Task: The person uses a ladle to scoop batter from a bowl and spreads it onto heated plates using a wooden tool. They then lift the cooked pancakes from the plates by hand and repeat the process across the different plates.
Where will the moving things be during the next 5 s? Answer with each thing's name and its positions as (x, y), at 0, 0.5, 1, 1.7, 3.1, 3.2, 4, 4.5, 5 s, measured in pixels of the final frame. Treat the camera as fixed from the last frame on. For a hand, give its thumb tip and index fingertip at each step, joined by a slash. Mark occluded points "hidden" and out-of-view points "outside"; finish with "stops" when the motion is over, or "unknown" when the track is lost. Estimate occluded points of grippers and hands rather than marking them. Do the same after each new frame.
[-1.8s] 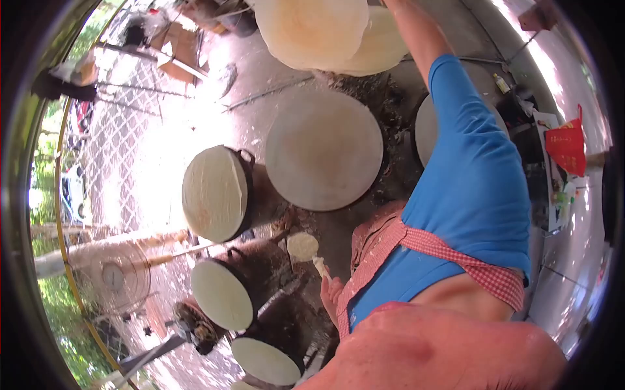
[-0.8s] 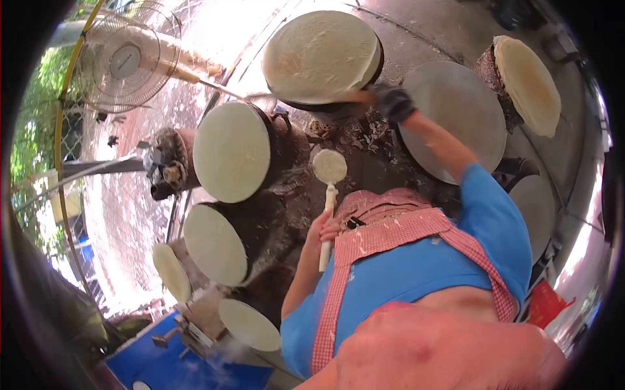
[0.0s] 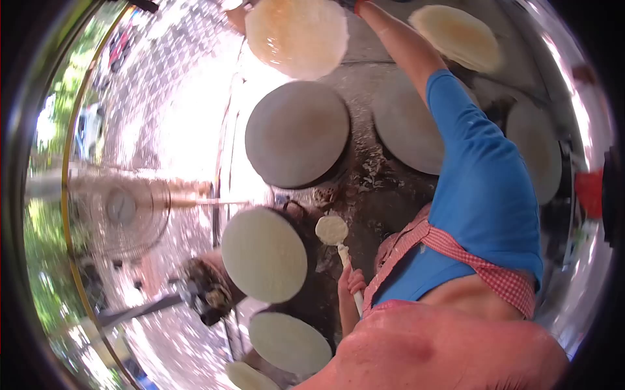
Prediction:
batter-coated ladle with pale handle: hidden hidden hidden (428, 345) hidden hidden (395, 358) (267, 150) (249, 122)
long flat wooden spreader: (468, 64) (509, 38) (442, 6) (337, 347) outside outside (403, 304) (364, 215) (314, 121)
thin round pancake: (297, 34) (458, 37) stops
right hand: outside (494, 46)/(493, 48) (482, 52)/(466, 49) (358, 321)/(348, 315) outside outside (433, 269)/(430, 259) (401, 143)/(391, 125) (348, 131)/(347, 126)

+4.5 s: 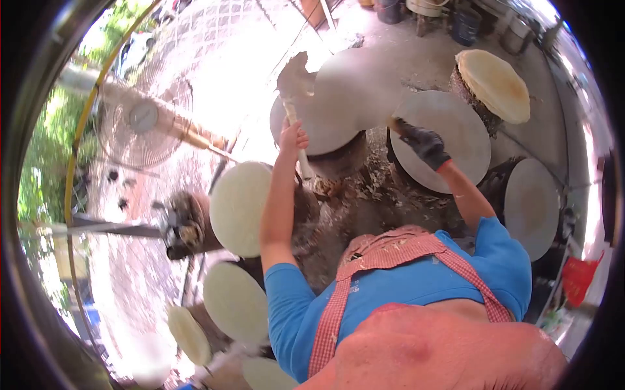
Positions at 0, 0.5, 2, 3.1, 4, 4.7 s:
batter-coated ladle with pale handle: (290, 107) (284, 86) (266, 185) (266, 220) (243, 237) (253, 233)
long flat wooden spreader: (351, 198) (339, 105) (329, 83) (326, 125) (319, 161) (311, 157)
left hand: (301, 122)/(294, 116) (293, 108)/(285, 92) (283, 200)/(269, 194) (287, 229)/(274, 227) (256, 263)/(250, 247) (258, 262)/(261, 245)
right hand: (402, 138)/(399, 120) (364, 123)/(365, 119) (348, 99)/(346, 100) (366, 104)/(360, 106) (342, 190)/(342, 183) (343, 176)/(347, 169)

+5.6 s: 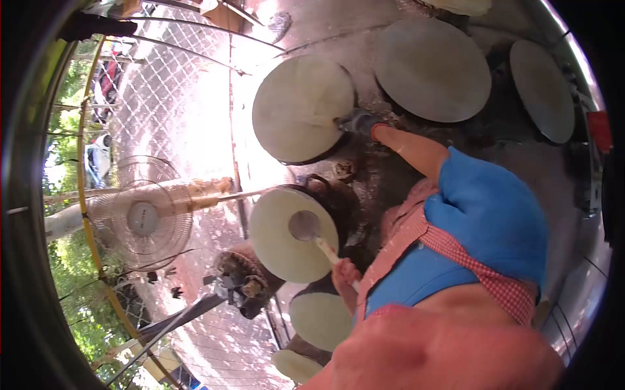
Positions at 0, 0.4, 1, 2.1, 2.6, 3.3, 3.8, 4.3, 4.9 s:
batter-coated ladle with pale handle: (321, 243) (316, 254) (294, 191) (409, 298) (500, 355) (502, 374) outside (479, 364) (472, 80)
long flat wooden spreader: (308, 121) (327, 116) (331, 107) (365, 236) (466, 355) (493, 354) (480, 385) (485, 330) (536, 87)
left hand: (340, 262)/(335, 251) (326, 267)/(325, 265) (301, 194)/(302, 206) (416, 297)/(425, 298) (511, 342)/(507, 345) (505, 371)/(509, 368) outside (482, 365)/(485, 363) (481, 95)/(478, 93)
right hand: (342, 114)/(344, 105) (371, 114)/(366, 108) (368, 101)/(372, 95) (411, 203)/(408, 202) (460, 347)/(456, 343) (501, 340)/(494, 338) (484, 364)/(482, 360) (508, 296)/(503, 291) (558, 121)/(555, 106)

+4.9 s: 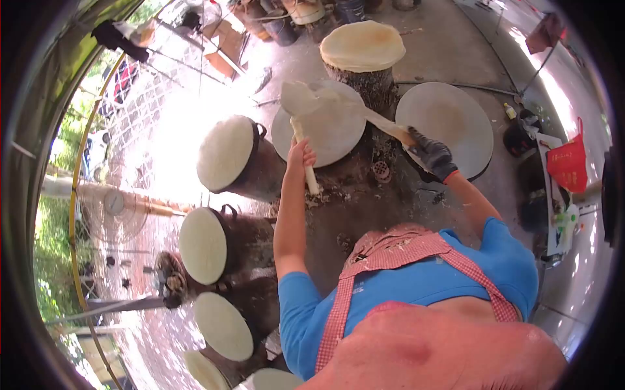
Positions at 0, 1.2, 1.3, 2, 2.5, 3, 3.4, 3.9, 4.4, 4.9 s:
batter-coated ladle with pale handle: (297, 128) (268, 174) (268, 173) (267, 194) (272, 218) (274, 231) (274, 242) (270, 249) (254, 242) (246, 247)
long flat wooden spreader: (376, 119) (309, 123) (334, 109) (336, 99) (306, 112) (309, 137) (306, 139) (326, 142) (311, 173) (326, 160)
left hand: (306, 138)/(305, 138) (277, 198)/(267, 181) (274, 196)/(265, 179) (282, 211)/(267, 203) (289, 230)/(276, 225) (291, 240)/(276, 237) (290, 251)/(276, 250) (288, 256)/(274, 254) (258, 261)/(260, 254) (253, 273)/(256, 258)
right hand: (413, 147)/(412, 133) (328, 138)/(331, 136) (341, 128)/(343, 126) (356, 110)/(360, 110) (344, 111)/(339, 110) (354, 123)/(350, 124) (346, 116)/(340, 119) (364, 109)/(365, 111) (344, 202)/(342, 190) (349, 190)/(352, 185)

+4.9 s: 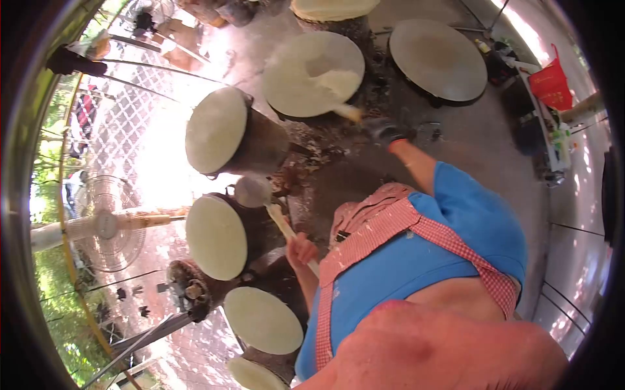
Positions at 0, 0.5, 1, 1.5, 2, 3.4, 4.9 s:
batter-coated ladle with pale handle: (274, 213) (300, 190) (313, 172) (292, 186) (286, 169) (300, 247) (461, 314)
long flat wooden spreader: (333, 103) (355, 57) (332, 35) (336, 81) (332, 69) (260, 175) (445, 320)
left hand: (291, 241)/(289, 222) (312, 215)/(310, 227) (324, 197)/(324, 206) (301, 204)/(301, 214) (290, 187)/(291, 188) (314, 252)/(310, 248) (461, 312)/(465, 309)
right hand: (365, 128)/(365, 123) (376, 82)/(372, 80) (346, 50)/(348, 50) (358, 101)/(362, 96) (367, 75)/(362, 72) (310, 154)/(307, 152) (438, 312)/(430, 309)

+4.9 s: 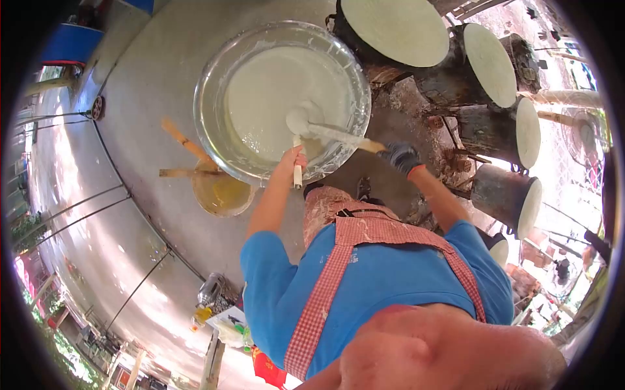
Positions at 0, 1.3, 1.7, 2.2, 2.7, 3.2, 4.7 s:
batter-coated ladle with pale handle: (297, 142) (459, 235) (445, 334) (440, 339) (456, 305) (456, 294) (450, 272)
long flat wooden spreader: (342, 136) (433, 252) (391, 355) (408, 356) (413, 351) (420, 338) (424, 320)
left hand: (301, 145)/(297, 151) (457, 231)/(456, 241) (442, 331)/(443, 330) (437, 329)/(441, 336) (451, 294)/(457, 299) (453, 282)/(459, 287) (437, 278)/(446, 268)
right hand: (380, 154)/(385, 149) (406, 281)/(405, 279) (367, 353)/(363, 354) (391, 342)/(390, 344) (407, 344)/(403, 342) (409, 332)/(403, 329) (394, 334)/(397, 331)

